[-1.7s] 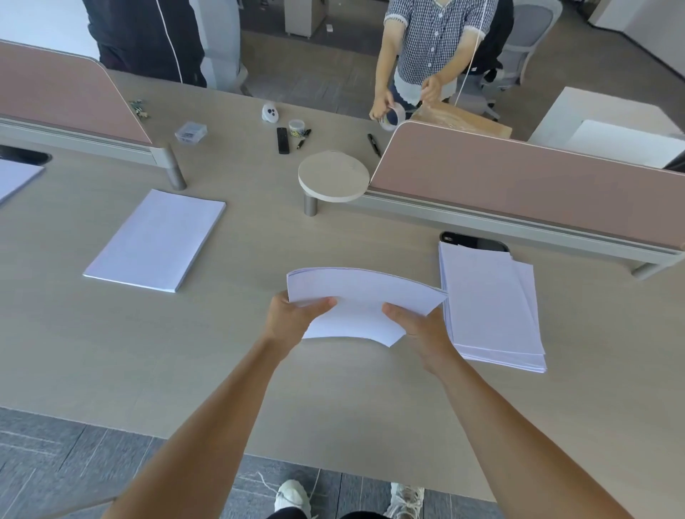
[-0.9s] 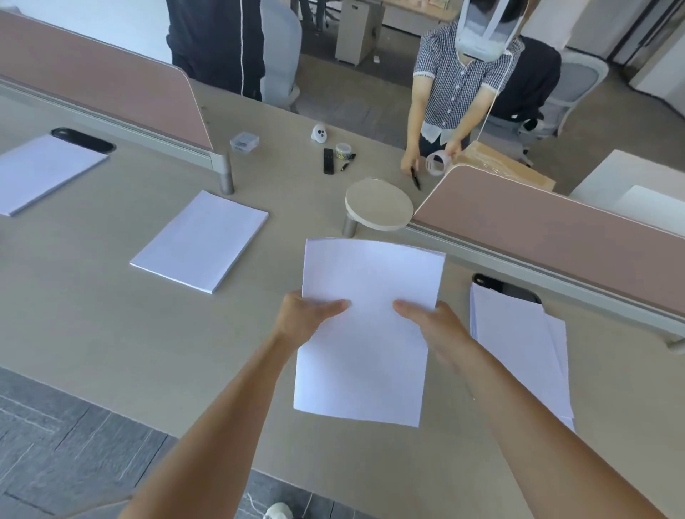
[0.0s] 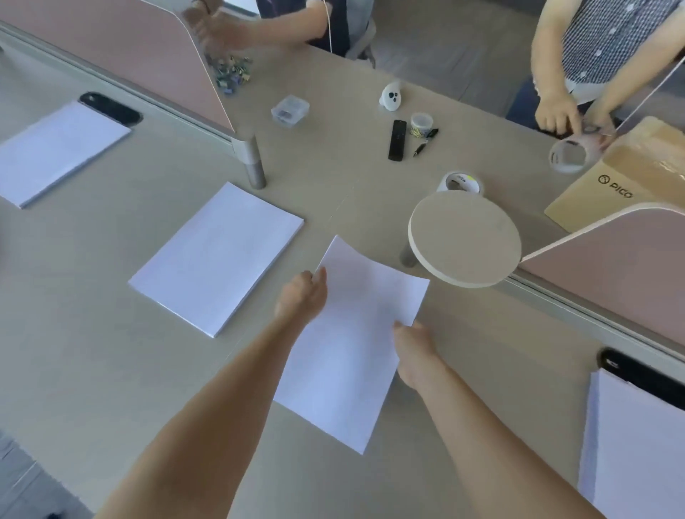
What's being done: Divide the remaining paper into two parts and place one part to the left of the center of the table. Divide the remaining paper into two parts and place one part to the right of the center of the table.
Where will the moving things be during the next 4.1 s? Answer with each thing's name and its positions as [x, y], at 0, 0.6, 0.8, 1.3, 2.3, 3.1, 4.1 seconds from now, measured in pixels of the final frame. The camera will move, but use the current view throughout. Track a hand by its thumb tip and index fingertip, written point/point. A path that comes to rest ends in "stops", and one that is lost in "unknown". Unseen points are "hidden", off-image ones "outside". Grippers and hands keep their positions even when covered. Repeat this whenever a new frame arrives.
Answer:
white paper stack: [348, 342] [346, 331] [347, 329] [337, 312] stops
uneven white paper pile: [640, 455] [640, 455] [640, 455] [640, 455] [585, 469] outside outside
left hand: [316, 267]/[316, 293] [333, 256]/[313, 266] [332, 258]/[311, 270] [383, 293]/[352, 288] [654, 484]/[618, 491] outside outside
right hand: [392, 327]/[385, 317] [391, 309]/[388, 322] [394, 297]/[398, 326] [466, 361]/[472, 389] outside outside outside

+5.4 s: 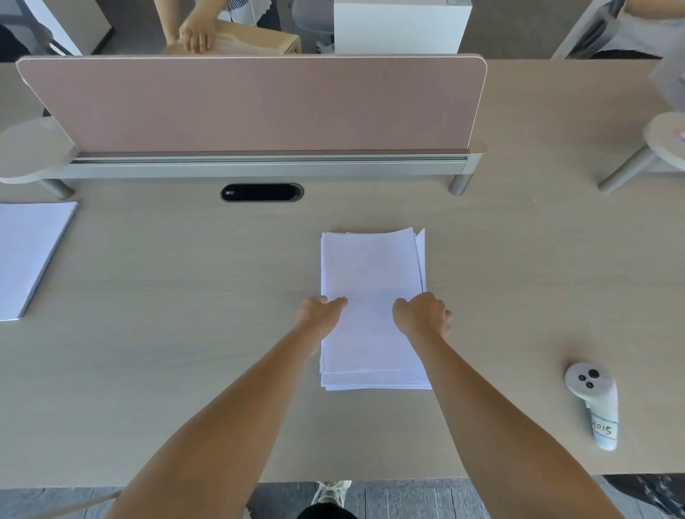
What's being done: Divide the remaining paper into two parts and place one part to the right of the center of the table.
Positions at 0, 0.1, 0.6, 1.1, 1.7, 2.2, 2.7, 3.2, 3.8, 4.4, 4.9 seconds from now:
white paper stack: hidden hidden hidden [321, 255] [90, 284] [62, 297] [76, 285] [92, 297] [112, 302] [136, 274] [210, 271]
left hand: [343, 297]/[327, 299] [343, 298]/[328, 301] [341, 295]/[335, 305] [284, 250]/[283, 259] [52, 309]/[48, 299] [28, 283]/[18, 278] [32, 267]/[37, 256] [38, 279]/[55, 263] [61, 295]/[81, 276] [97, 237]/[99, 261] [180, 225]/[180, 237]
right hand: [407, 305]/[418, 307] [403, 305]/[417, 305] [416, 307]/[408, 299] [361, 257]/[358, 257] [142, 289]/[136, 280] [80, 263]/[82, 254] [93, 247]/[96, 248] [101, 269]/[126, 262] [130, 287]/[140, 274] [146, 214]/[158, 227] [248, 223]/[243, 225]

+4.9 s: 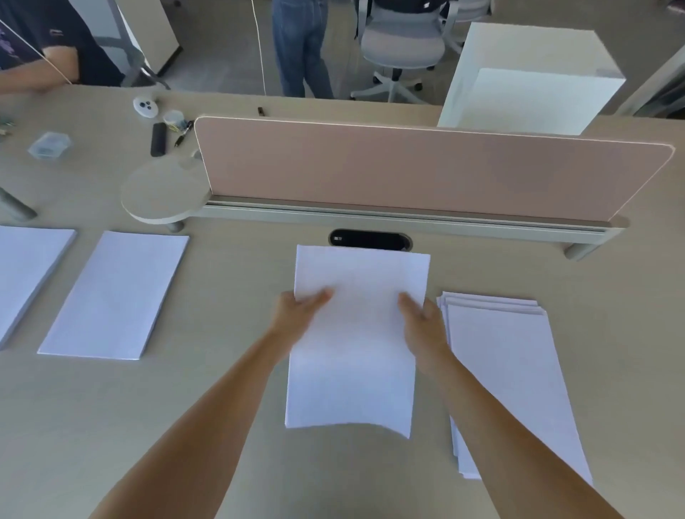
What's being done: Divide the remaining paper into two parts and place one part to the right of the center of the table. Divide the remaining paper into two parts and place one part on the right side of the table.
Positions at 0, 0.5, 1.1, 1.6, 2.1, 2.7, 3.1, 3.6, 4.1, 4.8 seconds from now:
white paper stack: [355, 337] [365, 280] [363, 324] [367, 317] stops
left hand: [334, 289]/[330, 301] [334, 278]/[331, 272] [340, 278]/[338, 290] [335, 282]/[328, 292] [342, 280]/[328, 292] [356, 289]/[325, 288] [424, 358]/[421, 370] [480, 374]/[470, 394] [478, 363]/[469, 380] [488, 365]/[489, 377]
right hand: [402, 292]/[394, 292] [395, 278]/[395, 274] [414, 291]/[410, 301] [407, 286]/[415, 291] [403, 289]/[412, 297] [422, 300]/[428, 314] [506, 387]/[504, 405] [603, 407]/[617, 420] [574, 379]/[598, 385] [573, 372]/[597, 378]

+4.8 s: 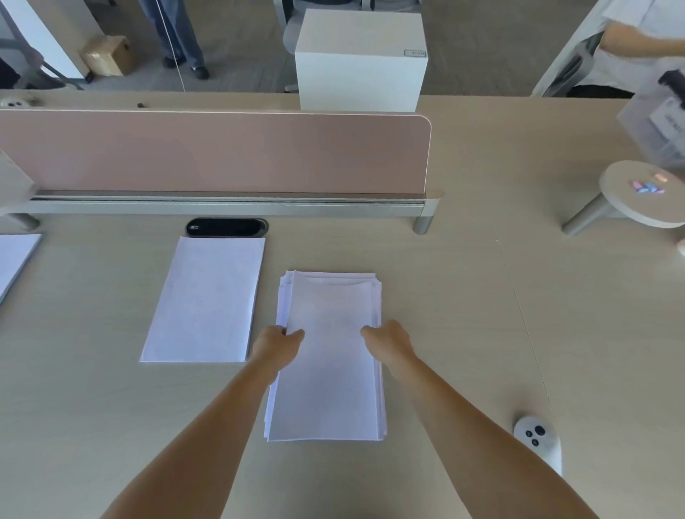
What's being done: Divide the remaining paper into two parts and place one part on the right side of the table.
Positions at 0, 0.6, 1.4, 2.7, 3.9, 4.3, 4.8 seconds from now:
white paper stack: hidden hidden [324, 360] [448, 303] [497, 275] [492, 286] [495, 289]
left hand: [296, 335]/[286, 345] [293, 332]/[298, 338] [287, 332]/[289, 329] [389, 296]/[379, 298] [466, 259]/[464, 259] [472, 274]/[456, 258] [474, 279]/[468, 267]
right hand: [371, 335]/[382, 337] [375, 340]/[383, 352] [365, 345]/[372, 355] [496, 323]/[496, 314] [516, 271]/[527, 265] [513, 285]/[520, 270] [516, 286]/[522, 269]

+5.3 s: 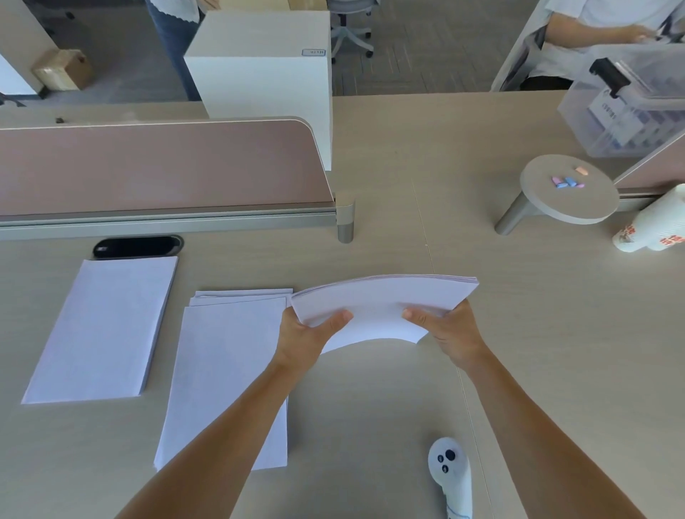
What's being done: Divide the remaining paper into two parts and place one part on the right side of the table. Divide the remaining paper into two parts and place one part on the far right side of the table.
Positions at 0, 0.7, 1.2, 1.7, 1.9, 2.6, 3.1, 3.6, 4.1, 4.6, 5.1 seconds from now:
white paper stack: [379, 308] [389, 290] [375, 315] [378, 312] [378, 311] [368, 308] stops
white paper stack: hidden hidden hidden hidden hidden hidden hidden hidden [213, 392] [202, 379] [241, 330]
left hand: [353, 313]/[345, 293] [362, 249]/[356, 254] [353, 271]/[350, 276] [350, 266]/[336, 281] [342, 268]/[326, 279] [274, 294]/[266, 295] [197, 360]/[175, 372] [180, 367]/[169, 387] [178, 371]/[171, 387] [161, 349]/[160, 376] [173, 332]/[181, 341]
right hand: [403, 314]/[411, 292] [432, 253]/[428, 244] [408, 288]/[403, 295] [409, 288]/[412, 298] [416, 291]/[423, 298] [346, 308]/[354, 318] [267, 371]/[275, 377] [256, 369]/[262, 375] [245, 367]/[253, 372] [242, 360]/[236, 349] [300, 369]/[291, 347]

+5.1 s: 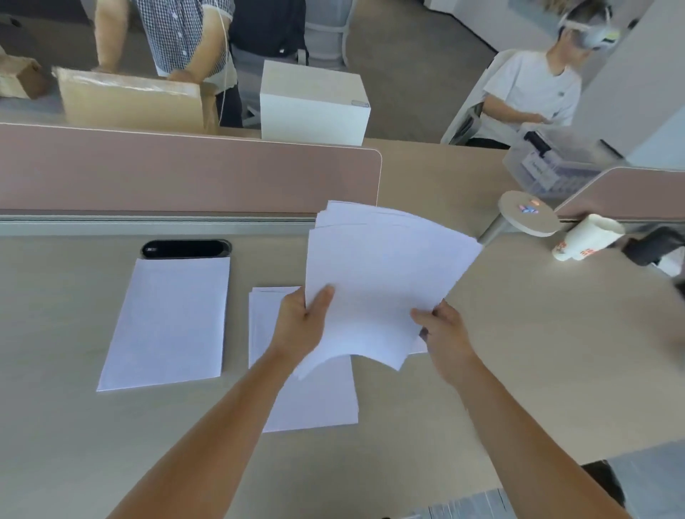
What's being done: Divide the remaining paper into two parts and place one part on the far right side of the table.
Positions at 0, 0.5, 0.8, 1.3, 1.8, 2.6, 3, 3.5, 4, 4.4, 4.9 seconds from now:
white paper stack: [375, 287] [422, 335] [426, 355] [441, 354] [443, 353] [338, 355] [301, 348] [302, 345] [314, 347] [329, 345] [335, 304]
left hand: [328, 288]/[337, 293] [388, 345]/[388, 347] [399, 366]/[392, 359] [420, 365]/[403, 350] [421, 363]/[413, 359] [319, 326]/[305, 334] [284, 320]/[269, 327] [280, 319]/[276, 324] [299, 322]/[299, 314] [299, 316]/[302, 317] [326, 299]/[312, 285]
right hand: [410, 316]/[405, 300] [453, 351]/[453, 338] [462, 362]/[479, 366] [461, 352]/[462, 339] [463, 353]/[464, 343] [370, 338]/[377, 344] [331, 328]/[332, 333] [330, 321]/[329, 321] [340, 325]/[343, 328] [351, 333]/[350, 322] [361, 298]/[355, 277]

